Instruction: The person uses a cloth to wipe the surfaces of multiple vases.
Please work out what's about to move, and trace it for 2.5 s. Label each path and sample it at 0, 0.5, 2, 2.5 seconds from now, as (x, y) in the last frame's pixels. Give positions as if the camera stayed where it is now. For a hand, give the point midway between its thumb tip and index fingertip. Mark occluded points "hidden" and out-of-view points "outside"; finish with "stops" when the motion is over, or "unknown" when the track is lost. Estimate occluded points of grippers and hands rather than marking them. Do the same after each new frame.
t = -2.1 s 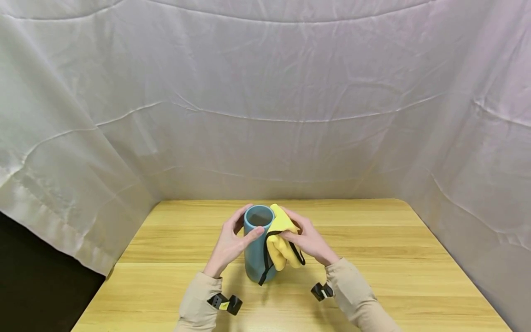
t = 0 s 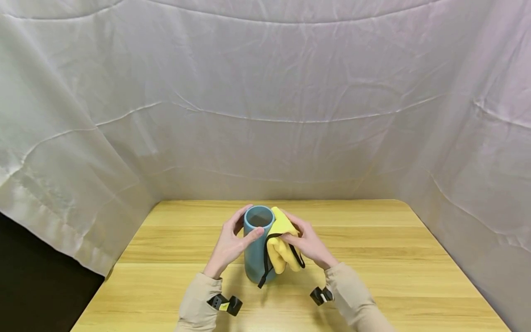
yellow cloth with black trim: (283, 242) (283, 240) (285, 259) hidden
right hand: (279, 222) (277, 219) (281, 240) unknown

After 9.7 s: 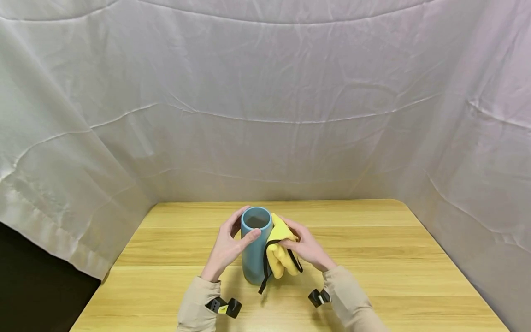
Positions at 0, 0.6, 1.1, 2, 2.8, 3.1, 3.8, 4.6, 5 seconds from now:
yellow cloth with black trim: (282, 247) (282, 246) (283, 259) (283, 259) (281, 259) (282, 259) (281, 259) (279, 240) hidden
right hand: (277, 228) (276, 228) (279, 241) (279, 241) (277, 240) (277, 240) (277, 240) (274, 220) unknown

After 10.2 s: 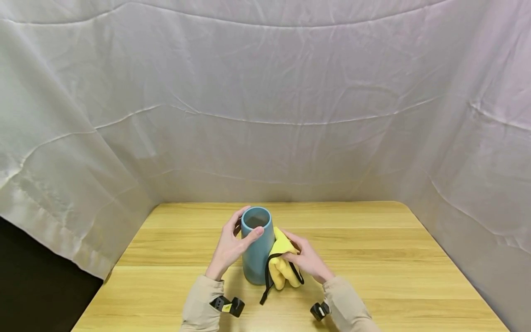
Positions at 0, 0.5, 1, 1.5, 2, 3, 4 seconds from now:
yellow cloth with black trim: (284, 260) (284, 260) (282, 244) (281, 242) (283, 253) (284, 256) (282, 240)
right hand: (280, 241) (280, 240) (277, 225) (276, 222) (278, 234) (279, 237) (275, 221)

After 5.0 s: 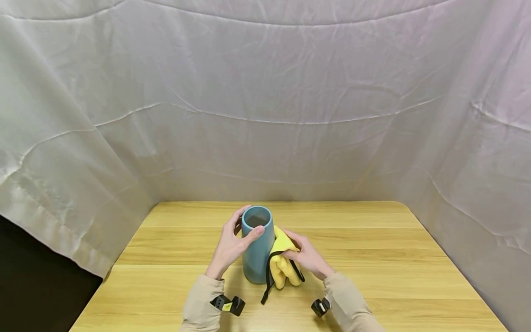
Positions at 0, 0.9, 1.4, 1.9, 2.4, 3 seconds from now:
yellow cloth with black trim: (285, 258) (282, 239) (282, 241) (285, 258) (284, 259) hidden
right hand: (280, 240) (276, 219) (277, 222) (280, 240) (280, 240) unknown

